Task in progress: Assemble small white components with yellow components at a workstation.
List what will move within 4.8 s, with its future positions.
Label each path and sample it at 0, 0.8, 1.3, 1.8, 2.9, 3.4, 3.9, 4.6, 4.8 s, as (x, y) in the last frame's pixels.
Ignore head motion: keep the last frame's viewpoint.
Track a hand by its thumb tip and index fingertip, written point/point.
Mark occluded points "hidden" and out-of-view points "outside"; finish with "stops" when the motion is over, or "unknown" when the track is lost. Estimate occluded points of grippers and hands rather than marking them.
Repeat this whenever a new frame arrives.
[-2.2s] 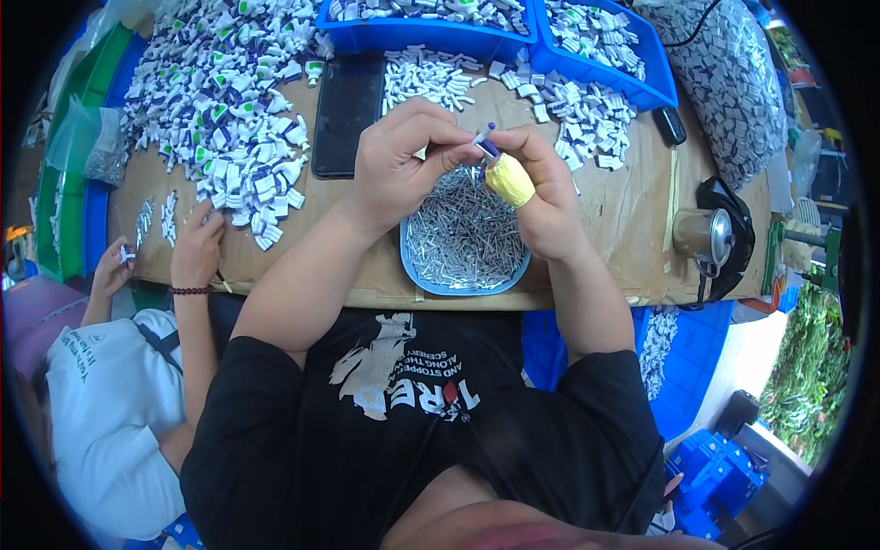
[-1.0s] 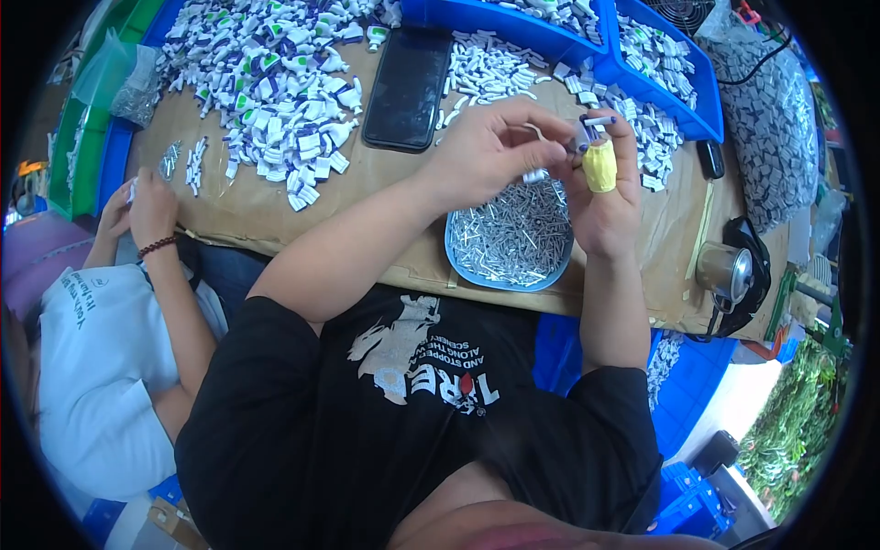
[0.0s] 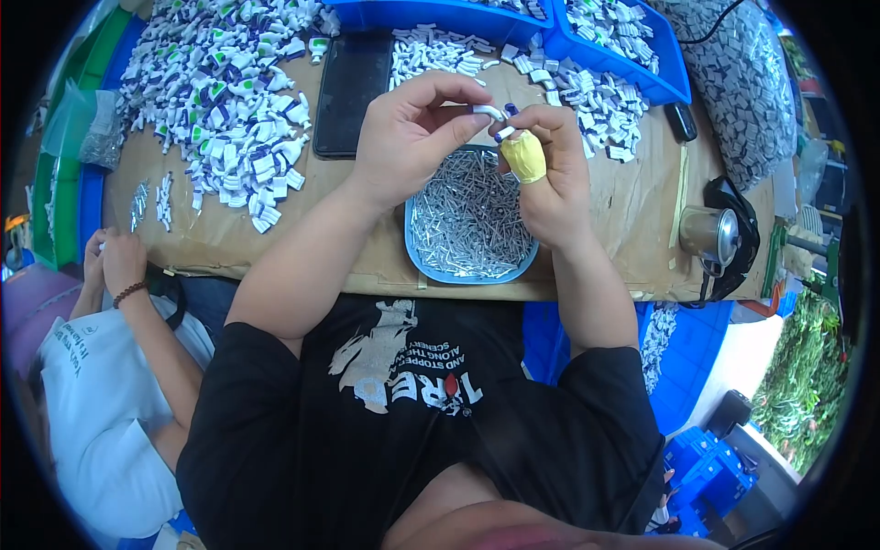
purple and white plastic piece with green label: (500, 121) (499, 139) (502, 119) (498, 124) (497, 162) outside hidden hidden hidden
left hand: (479, 124)/(481, 93) (472, 137)/(493, 130) (483, 154)/(482, 86) (480, 110)/(491, 111) (490, 141)/(488, 160) outside unknown
right hand: (512, 141)/(513, 122) (509, 150)/(504, 116) (515, 141)/(510, 86) (498, 150)/(517, 116) (482, 180)/(503, 143) (518, 154)/(554, 101) (497, 204)/(497, 165) (483, 234)/(462, 215) (483, 249)/(458, 231)

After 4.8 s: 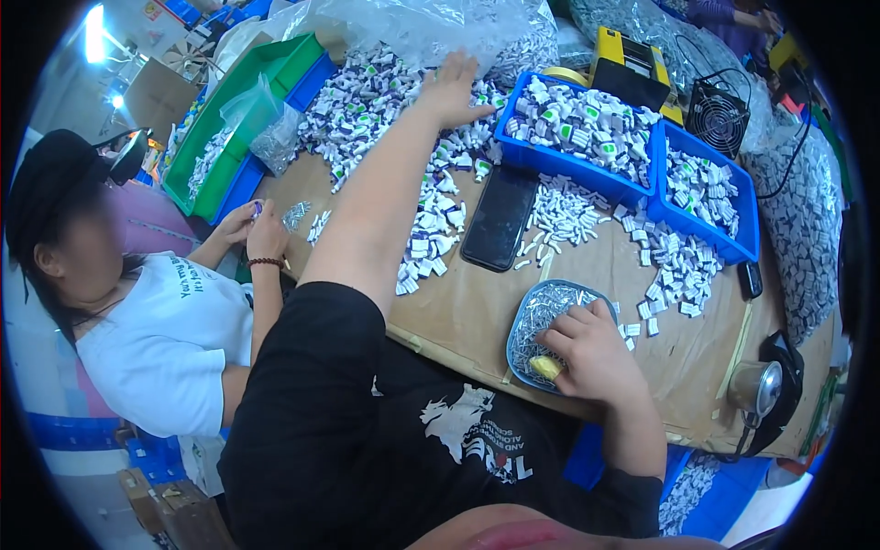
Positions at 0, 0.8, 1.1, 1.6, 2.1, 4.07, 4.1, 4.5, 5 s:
purple and white plastic piece with green label: hidden hidden (454, 122) (571, 241) (571, 240) (594, 266) (593, 265) (679, 250) (627, 262)
left hand: (491, 110)/(472, 63) (462, 102)/(448, 98) (459, 91)/(456, 100) (571, 229)/(584, 222) (562, 236)/(568, 222) (583, 278)/(589, 266) (582, 275)/(587, 263) (527, 212)/(513, 203) (526, 209)/(514, 202)
right hand: (561, 365)/(546, 345) (559, 368)/(554, 353) (561, 343)/(561, 332) (565, 339)/(559, 321) (564, 354)/(549, 336) (605, 296)/(605, 257) (602, 298)/(602, 252) (657, 279)/(685, 236) (634, 288)/(633, 246)

